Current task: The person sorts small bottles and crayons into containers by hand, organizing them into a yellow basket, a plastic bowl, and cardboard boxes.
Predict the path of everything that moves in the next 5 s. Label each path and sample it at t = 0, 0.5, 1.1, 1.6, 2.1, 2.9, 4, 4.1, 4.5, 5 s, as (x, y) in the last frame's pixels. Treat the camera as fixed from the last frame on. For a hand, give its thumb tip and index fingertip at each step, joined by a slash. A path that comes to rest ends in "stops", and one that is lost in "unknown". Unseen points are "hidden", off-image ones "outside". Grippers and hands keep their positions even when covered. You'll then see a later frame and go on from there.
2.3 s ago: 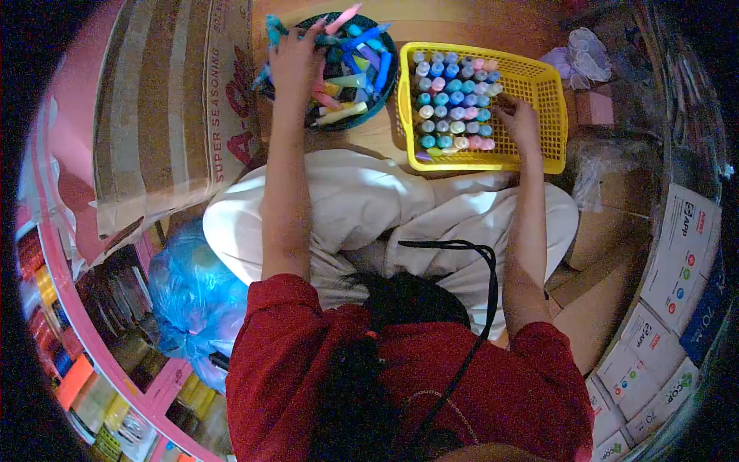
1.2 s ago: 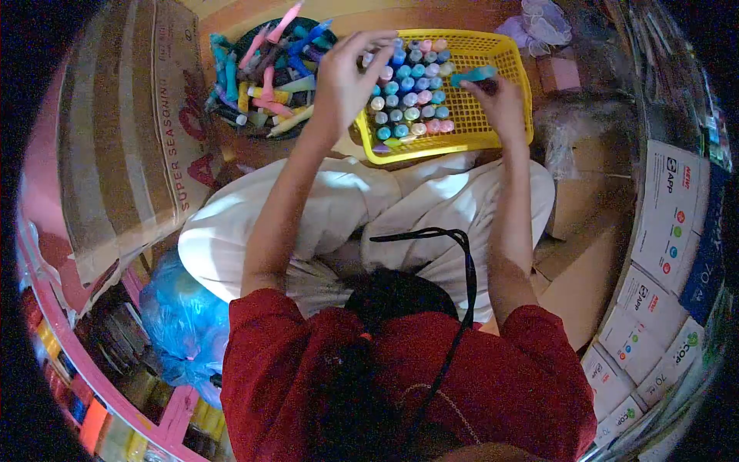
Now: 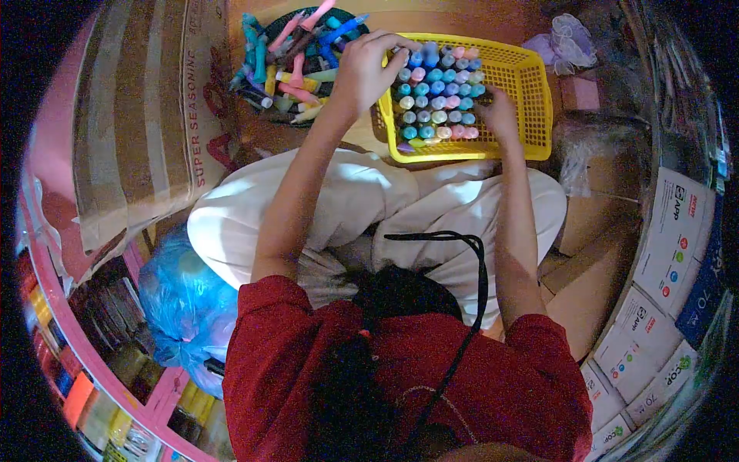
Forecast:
blue pen: (343, 30) (343, 30) (349, 26) (347, 23) (370, 29) (502, 92) (479, 105) stops
left hand: (405, 52)/(410, 47) (313, 34)/(306, 29) (345, 50)/(349, 45) (363, 57)/(352, 51) (358, 21)/(358, 23) (462, 103)/(466, 83) (388, 26)/(393, 23) (381, 25)/(385, 19) outside (310, 101)/(305, 76)
right hand: (471, 105)/(477, 90) (468, 106)/(476, 89) (476, 106)/(483, 92) (478, 102)/(486, 90) (504, 89)/(508, 82) (492, 100)/(495, 97) (471, 116)/(477, 102) (474, 116)/(480, 103) (470, 111)/(474, 99) (489, 129)/(499, 113)

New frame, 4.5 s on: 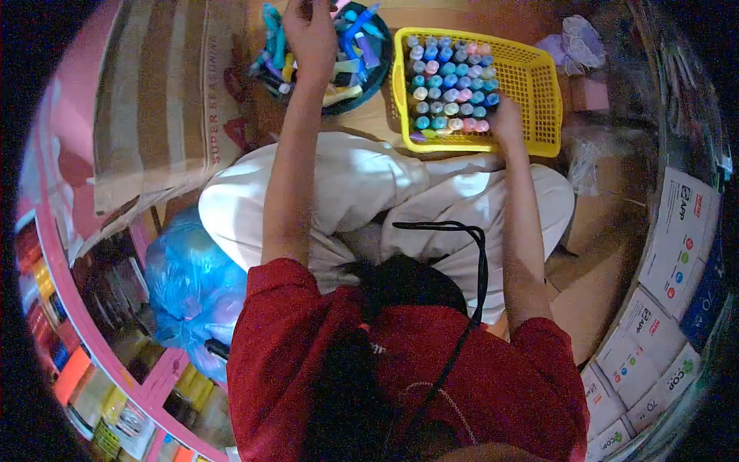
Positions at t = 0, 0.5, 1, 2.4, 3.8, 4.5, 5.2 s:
pale yellow pen: (343, 95) (343, 95) (339, 103) (496, 116) stops
pink pen: (320, 81) (320, 81) (320, 81) (320, 81) (326, 85) (500, 180) (493, 123)
left hand: outside (327, 89)/(324, 66) (324, 97)/(321, 82) (433, 127)/(436, 114) (329, 82)/(323, 75) (490, 191)/(497, 168) (438, 139)/(442, 132)
right hand: (482, 107)/(486, 95) (499, 124)/(510, 109) (529, 145)/(530, 134) (489, 123)/(499, 116) (511, 132)/(519, 119) (491, 189)/(496, 173) (483, 132)/(493, 121)

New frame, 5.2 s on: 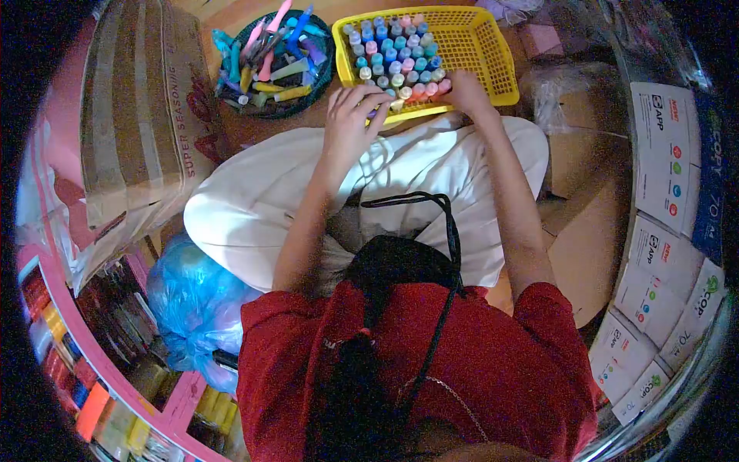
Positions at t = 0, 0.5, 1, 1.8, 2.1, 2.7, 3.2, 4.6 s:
pink pen: (266, 67) (266, 67) (266, 67) (276, 71) (334, 65) (441, 67) (471, 56) (471, 54)
gray pen: hidden hidden hidden hidden hidden hidden (267, 45) (429, 22)
left hand: (385, 107)/(387, 99) (382, 105)/(383, 100) (361, 95)/(362, 88) (274, 81)/(263, 87) (323, 89)/(323, 77) (336, 54)/(331, 46) (274, 55)/(268, 46) (331, 42)/(335, 38)
right hand: (438, 97)/(446, 85) (435, 98)/(443, 82) (434, 99)/(441, 81) (470, 80)/(476, 71) (462, 69)/(456, 59) (448, 65)/(439, 58) (464, 57)/(468, 51) (433, 29)/(433, 23)

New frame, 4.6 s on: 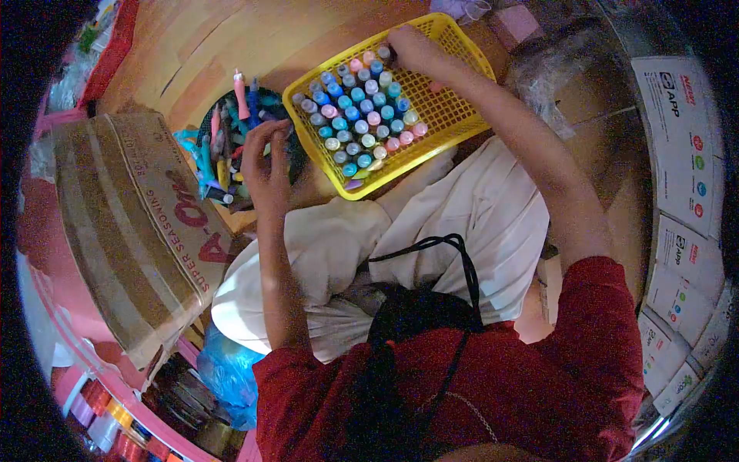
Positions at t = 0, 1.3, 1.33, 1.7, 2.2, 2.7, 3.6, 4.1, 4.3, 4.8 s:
blue pen: (253, 100) (253, 100) (253, 100) (256, 97) (380, 60) (412, 59) (394, 63) stops
left hand: (279, 134)/(282, 127) (240, 113)/(230, 111) (242, 110)/(231, 108) (256, 96)/(240, 88) (373, 69)/(369, 55) (337, 110)/(341, 99) (331, 113)/(335, 104) stops
right hand: (390, 59)/(389, 50) (416, 42)/(416, 26) (416, 40)/(416, 25) (427, 26)/(427, 20) (388, 80)/(380, 62) (416, 73)/(420, 60) (401, 64)/(402, 56) (400, 68)/(404, 60) (400, 67)/(403, 58) (399, 73)/(408, 55)

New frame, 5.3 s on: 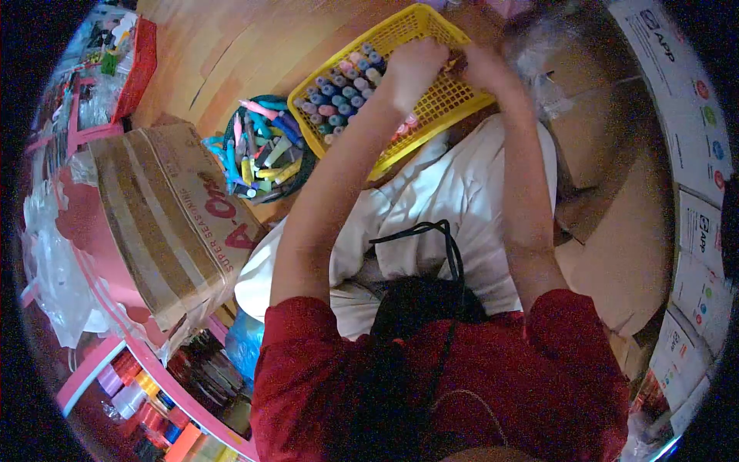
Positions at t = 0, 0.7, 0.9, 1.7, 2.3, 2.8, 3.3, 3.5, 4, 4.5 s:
pink pen: (450, 65) (396, 68) (389, 66) stops
blue pen: (285, 129) (285, 129) (285, 129) (285, 129) (279, 126) (255, 136) (381, 64) (419, 58) (398, 76) (396, 77)
left hand: (431, 65)/(435, 52) (377, 47)/(378, 36) (359, 55)/(366, 47) (267, 122)/(269, 113) (275, 130)/(279, 117) (255, 154)/(249, 143) (357, 107)/(350, 95) (348, 113)/(347, 105) (343, 122)/(341, 116) (336, 130)/(336, 122)
right hand: (460, 66)/(454, 40) (398, 76)/(403, 66) (396, 77)/(393, 66) (389, 82)/(393, 69) (406, 76)/(408, 63) (408, 62)/(412, 52) (386, 80)/(387, 70) (417, 72)/(426, 56) (409, 88)/(399, 67) (406, 87)/(398, 68)

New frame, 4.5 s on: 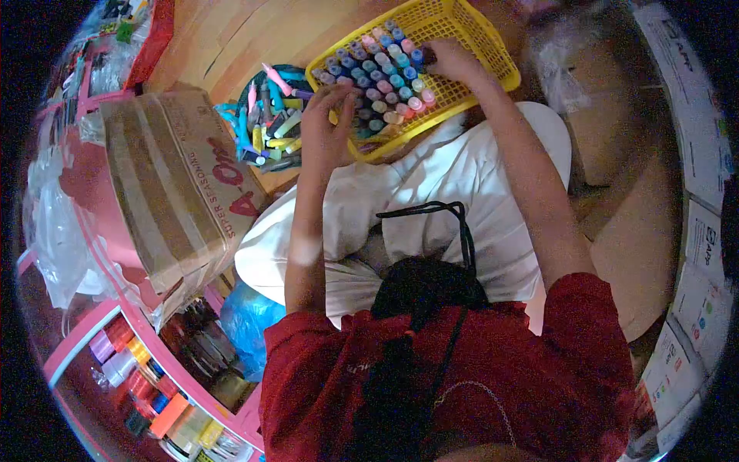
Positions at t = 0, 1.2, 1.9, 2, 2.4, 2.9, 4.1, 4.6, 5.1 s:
teal pen: (275, 96) (261, 102) (428, 41) (441, 47) (427, 63) stops
left hand: (354, 99)/(354, 91) (270, 118)/(254, 124) (370, 76)/(361, 70) (362, 81)/(355, 77) (352, 98)/(348, 94) (347, 101)/(344, 97) (286, 148)/(282, 136) (248, 130)/(231, 135) (248, 139)/(246, 135)
right hand: (426, 67)/(420, 48) (439, 44)/(442, 31) (427, 47)/(429, 23) (442, 57)/(440, 32) (435, 74)/(426, 49) (434, 79)/(432, 57) (454, 81)/(449, 71) (449, 76)/(450, 65) (453, 72)/(456, 64)

